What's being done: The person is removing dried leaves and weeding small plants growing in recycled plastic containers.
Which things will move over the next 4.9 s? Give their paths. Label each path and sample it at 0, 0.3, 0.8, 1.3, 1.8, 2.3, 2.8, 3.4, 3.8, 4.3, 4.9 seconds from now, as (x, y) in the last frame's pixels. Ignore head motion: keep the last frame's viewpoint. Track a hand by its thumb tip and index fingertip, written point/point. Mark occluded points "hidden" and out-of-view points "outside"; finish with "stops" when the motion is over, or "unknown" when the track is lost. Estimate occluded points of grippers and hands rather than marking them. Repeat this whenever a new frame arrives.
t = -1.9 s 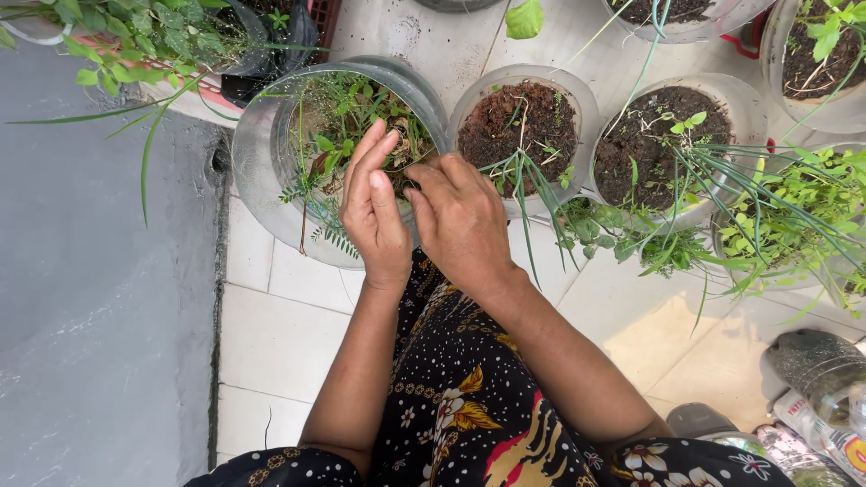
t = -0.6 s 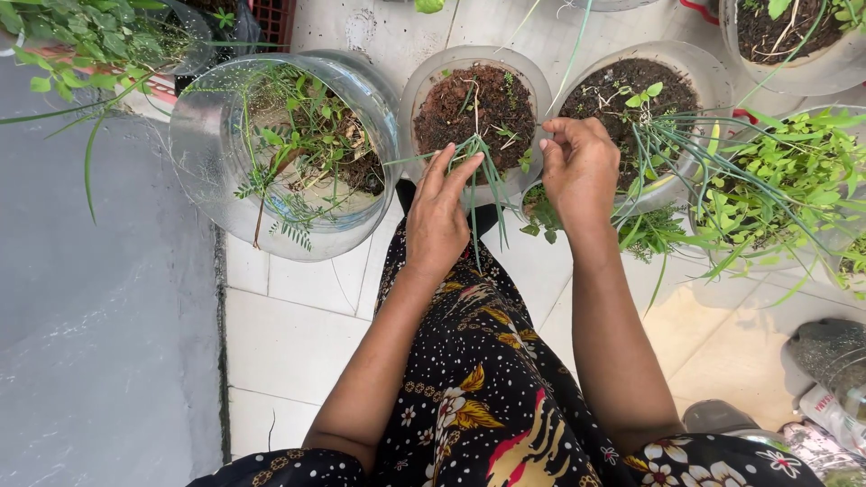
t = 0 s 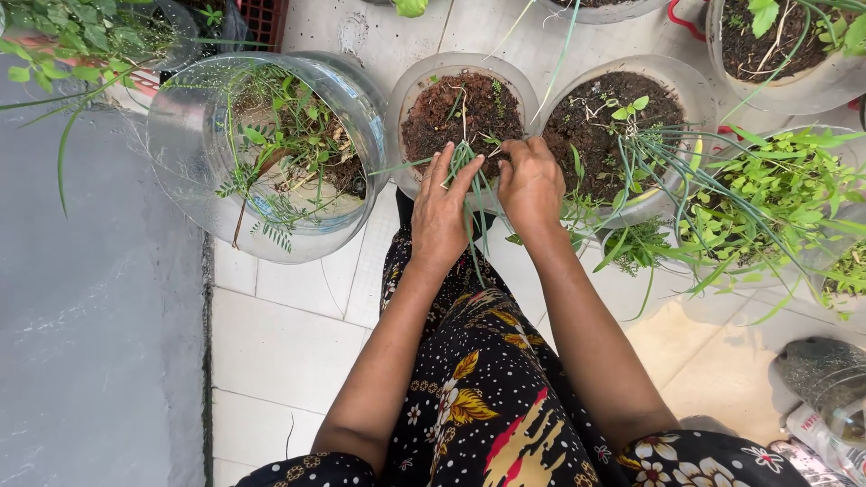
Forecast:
small weed sprig with pale root: (494, 143) (496, 142) hidden hidden hidden (500, 145) (499, 145) (490, 139) (459, 130) (356, 161) (299, 174)
left hand: (454, 204)/(479, 157) (470, 183)/(478, 151) (470, 159)/(466, 144) (475, 194)/(483, 159) (483, 205)/(490, 170) (484, 200)/(486, 152) (481, 203)/(474, 152) (455, 176)/(453, 134) (423, 163)/(425, 124) (335, 173)/(328, 153) (274, 183)/(266, 170)
right hand: (504, 164)/(503, 148) (506, 150)/(509, 131) (510, 150)/(513, 149) (516, 150)/(518, 148) (514, 147)/(518, 150) (509, 148)/(514, 151) (505, 148)/(510, 148) (487, 139)/(494, 140) (440, 129)/(450, 129) (329, 167)/(332, 162) (289, 180)/(289, 164)

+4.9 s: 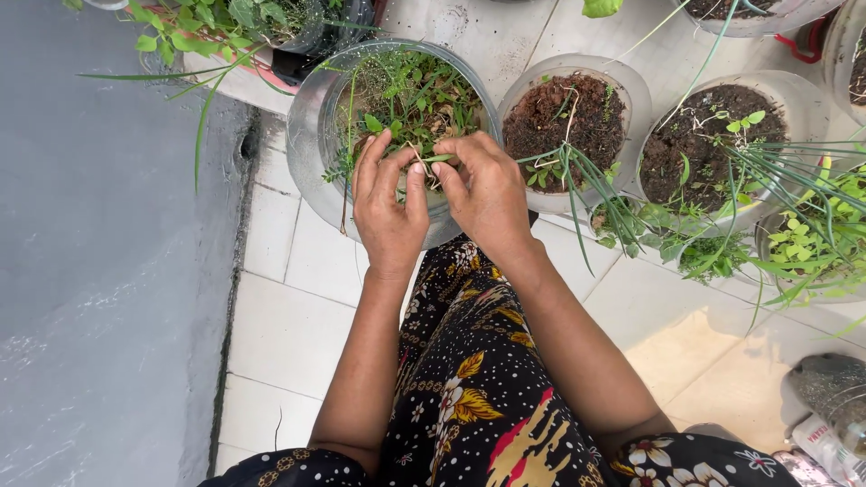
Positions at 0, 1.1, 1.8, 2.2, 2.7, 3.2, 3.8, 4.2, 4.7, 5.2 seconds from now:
tiny green-leafed weed seedling: (612, 172) (612, 172) (612, 172) (615, 185) hidden hidden (631, 184) (637, 175) (574, 173) hidden
left hand: (418, 167)/(412, 153) (593, 220)/(604, 191) (569, 243)/(572, 225) (591, 247)/(597, 218) (602, 237)/(610, 198) (606, 231)/(614, 191) (591, 236)/(590, 199) (570, 240)/(570, 210) (525, 223)/(525, 193) (425, 206)/(414, 173)
right hand: (438, 166)/(441, 150) (686, 146)/(705, 122) (632, 187)/(645, 165) (618, 193)/(634, 169) (631, 182)/(632, 181) (634, 182)/(634, 183) (638, 186)/(645, 185) (647, 177)/(655, 177) (587, 175)/(598, 173) (458, 191)/(462, 182)

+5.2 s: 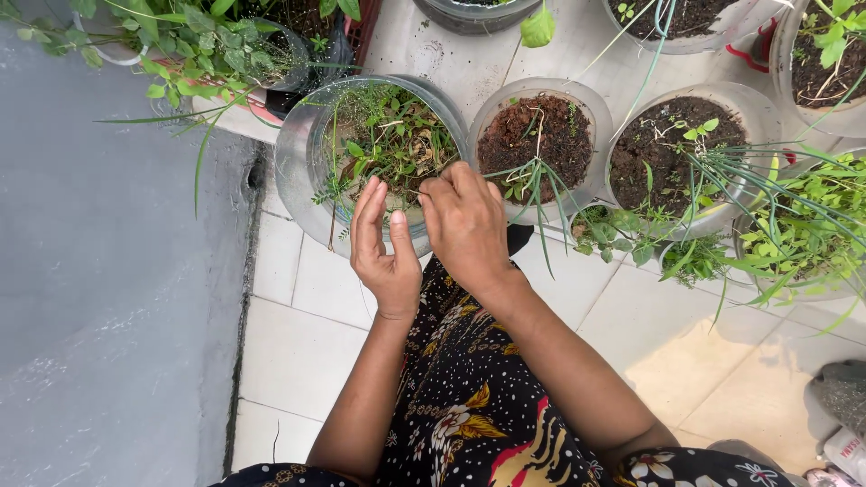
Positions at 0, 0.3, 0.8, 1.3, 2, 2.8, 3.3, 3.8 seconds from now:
left hand: (395, 213)/(383, 185) (392, 210)/(379, 181) (491, 232)/(493, 208) (539, 242)/(547, 230) (560, 213)/(564, 179) (547, 189)/(552, 151) stops
right hand: (423, 198)/(426, 189) (416, 204)/(419, 180) (573, 170)/(590, 141) (646, 181)/(656, 167) (568, 194)/(575, 180) (551, 192)/(562, 188) (550, 186)/(560, 180) (569, 192)/(571, 192)

